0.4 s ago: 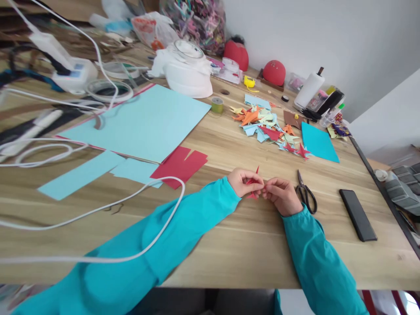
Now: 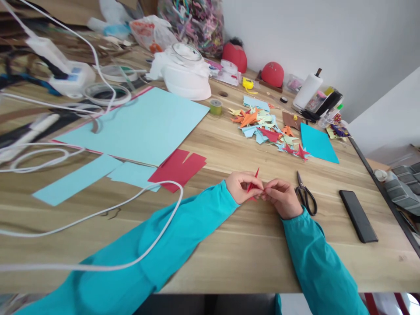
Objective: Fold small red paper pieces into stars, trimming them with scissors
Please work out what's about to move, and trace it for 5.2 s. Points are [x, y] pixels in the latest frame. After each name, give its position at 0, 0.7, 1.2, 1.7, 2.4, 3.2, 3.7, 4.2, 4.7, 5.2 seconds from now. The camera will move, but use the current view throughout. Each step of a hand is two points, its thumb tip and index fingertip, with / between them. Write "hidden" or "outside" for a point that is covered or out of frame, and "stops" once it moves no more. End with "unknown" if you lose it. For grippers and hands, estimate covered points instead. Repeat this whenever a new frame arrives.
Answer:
left hand: [267, 193]/[264, 191] [265, 190]/[264, 189] [265, 190]/[262, 193] [266, 190]/[264, 193] [265, 190]/[265, 193] [264, 187]/[264, 188] [263, 187]/[264, 188] [264, 190]/[266, 192] [263, 187]/[265, 189] [261, 187]/[264, 186]
right hand: [266, 190]/[267, 189] [265, 193]/[267, 189] [264, 192]/[266, 189] [264, 191]/[265, 189] [265, 190]/[264, 190] [266, 188]/[265, 186] [266, 188]/[264, 189] [264, 190]/[264, 191] [263, 188]/[262, 189] [262, 192]/[259, 183]

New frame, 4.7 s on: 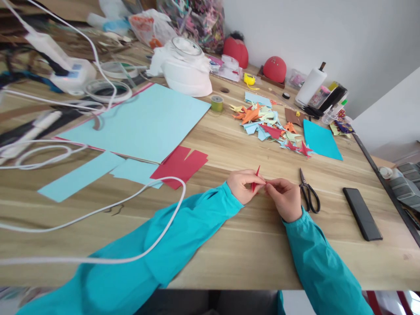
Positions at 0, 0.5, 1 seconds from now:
left hand: [266, 184]/[268, 186] [263, 184]/[267, 183] [266, 181]/[263, 178]
right hand: [266, 185]/[265, 186] [265, 189]/[261, 180] [272, 182]/[268, 177]

